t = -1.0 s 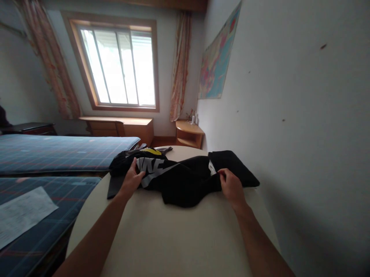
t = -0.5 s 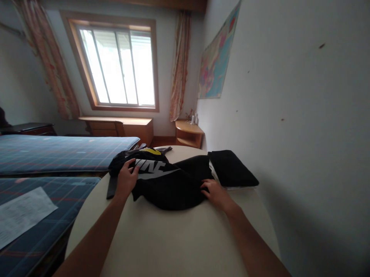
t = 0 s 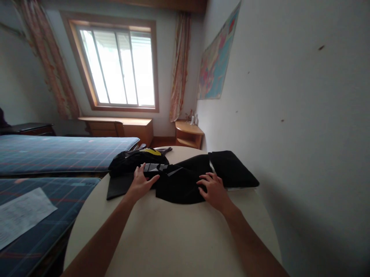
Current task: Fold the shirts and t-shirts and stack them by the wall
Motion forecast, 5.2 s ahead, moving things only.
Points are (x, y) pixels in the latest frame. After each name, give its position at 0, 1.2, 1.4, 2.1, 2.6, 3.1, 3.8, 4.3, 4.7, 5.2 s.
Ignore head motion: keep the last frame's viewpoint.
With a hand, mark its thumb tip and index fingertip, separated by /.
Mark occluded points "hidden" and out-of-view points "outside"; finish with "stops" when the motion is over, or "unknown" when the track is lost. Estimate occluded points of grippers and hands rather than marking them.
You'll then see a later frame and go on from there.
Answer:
black Nike T-shirt: (179, 182) (181, 215) (181, 227) (183, 237) (180, 240) (180, 235) (171, 227) (163, 229) (168, 229) (166, 233)
left hand: (159, 177)/(147, 164) (158, 224)/(169, 208) (157, 250)/(170, 225) (162, 212)/(163, 208) (163, 196)/(160, 190) (148, 185)/(149, 187) (157, 182)/(151, 174) (174, 184)/(177, 175) (169, 186)/(169, 179) (184, 195)/(181, 185)
right hand: (201, 188)/(197, 184) (202, 230)/(194, 205) (208, 253)/(198, 217) (210, 240)/(203, 222) (204, 232)/(198, 211) (219, 189)/(220, 190) (184, 188)/(188, 179) (171, 207)/(167, 188) (194, 191)/(198, 180) (199, 185)/(201, 178)

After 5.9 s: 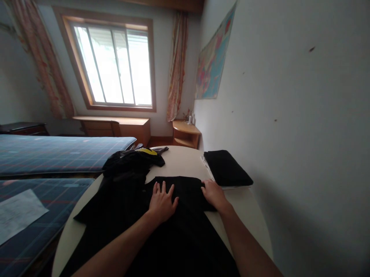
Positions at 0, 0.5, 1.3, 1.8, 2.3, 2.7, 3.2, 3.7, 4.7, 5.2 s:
black Nike T-shirt: (160, 235) (159, 235) (159, 235) (159, 234) (159, 233) (159, 231) (160, 227) (160, 224) (161, 226) (162, 227)
left hand: (177, 198)/(173, 185) (183, 196)/(182, 188) (173, 184)/(175, 176) (174, 192)/(176, 185) (175, 193)/(178, 186) (176, 194)/(176, 184) (171, 185)/(167, 173) (181, 187)/(183, 182) (182, 191)/(182, 183) (180, 185)/(183, 183)
right hand: (202, 187)/(201, 184) (209, 176)/(208, 171) (193, 183)/(190, 180) (178, 201)/(179, 187) (179, 196)/(183, 183) (183, 193)/(188, 181) (185, 184)/(189, 174) (187, 180)/(190, 173) (204, 188)/(208, 187) (199, 192)/(196, 180)

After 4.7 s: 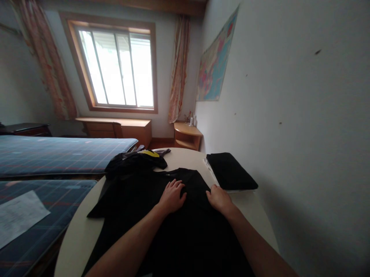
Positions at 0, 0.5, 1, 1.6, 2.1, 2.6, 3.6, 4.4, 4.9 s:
black Nike T-shirt: (164, 231) (165, 232) (161, 233) (160, 234) (159, 235) (161, 229) (176, 219) stops
left hand: (185, 194)/(185, 186) (184, 189)/(186, 187) (183, 186)/(184, 182) (172, 177)/(176, 182) (172, 185)/(172, 185) (173, 185)/(174, 182) (178, 174)/(177, 172) (172, 176)/(173, 175) (176, 181)/(176, 180)
right hand: (208, 191)/(211, 191) (203, 195)/(200, 183) (195, 215)/(188, 199) (187, 214)/(183, 204) (183, 217)/(175, 216) (172, 216)/(175, 196) (187, 198)/(187, 185) (211, 203)/(208, 194) (213, 222)/(222, 233)

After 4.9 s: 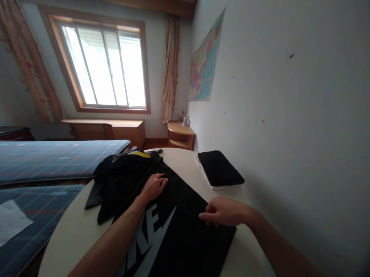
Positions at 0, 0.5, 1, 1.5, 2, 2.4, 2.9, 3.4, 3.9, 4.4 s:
black Nike T-shirt: (168, 217) (169, 222) (168, 226) (163, 223) (167, 223) stops
left hand: (167, 180)/(168, 180) (174, 191)/(177, 184) (189, 202)/(190, 193) (203, 224)/(199, 202) (153, 185)/(152, 180) (131, 191)/(126, 185) (121, 189)/(120, 188) (123, 171)/(122, 169) (147, 175)/(143, 161) (146, 199)/(146, 193)
right hand: (200, 217)/(210, 227) (204, 210)/(209, 214) (193, 215)/(190, 201) (187, 185)/(185, 178) (182, 184)/(185, 176) (183, 182)/(186, 177) (182, 183)/(186, 176) (172, 191)/(171, 183) (172, 194)/(171, 184) (172, 193)/(169, 181)

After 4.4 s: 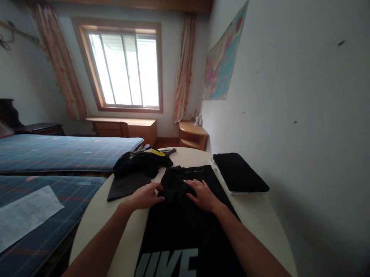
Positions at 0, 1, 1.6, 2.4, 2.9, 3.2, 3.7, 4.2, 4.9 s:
black Nike T-shirt: (185, 225) (185, 226) (184, 223) (187, 222) (187, 222) (187, 222) (192, 223) (203, 224) (197, 218)
left hand: (162, 198)/(162, 192) (160, 196)/(156, 200) (158, 196)/(162, 185) (158, 192)/(156, 194) (160, 195)/(158, 193) (163, 194)/(162, 191) (175, 193)/(171, 193) (188, 211)/(194, 195) (184, 200)/(186, 193)
right hand: (188, 195)/(184, 181) (177, 179)/(176, 176) (168, 168)/(164, 168) (172, 173)/(175, 168) (170, 173)/(174, 170) (160, 182)/(168, 177) (170, 179)/(173, 168) (192, 181)/(191, 169) (191, 193)/(189, 183)

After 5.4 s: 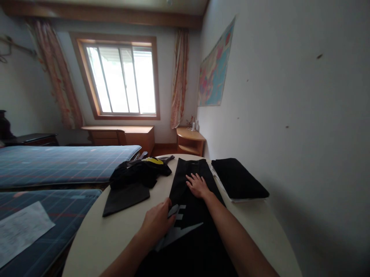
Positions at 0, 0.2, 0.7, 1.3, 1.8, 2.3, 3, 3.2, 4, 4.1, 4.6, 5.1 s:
black Nike T-shirt: (192, 215) (192, 216) (193, 214) (196, 212) (195, 211) (194, 210) (192, 201) (192, 199) (194, 198) (194, 198) (192, 194) (193, 192)
left hand: (172, 216)/(171, 209) (172, 221)/(173, 213) (175, 231)/(180, 219) (186, 240)/(190, 220) (198, 230)/(198, 229) (187, 213)/(192, 216) (181, 214)/(181, 206) (179, 219)/(179, 207) (182, 230)/(187, 209) (183, 233)/(188, 211) (181, 217)/(183, 202) (186, 244)/(193, 217)
right hand: (187, 182)/(187, 176) (194, 179)/(190, 175) (187, 182)/(189, 183) (195, 178)/(195, 180) (198, 184)/(194, 179) (188, 200)/(190, 189) (193, 203)/(186, 200) (193, 215)/(185, 205) (199, 226)/(195, 226) (198, 225)/(195, 220) (203, 251)/(196, 220) (205, 241)/(202, 233)

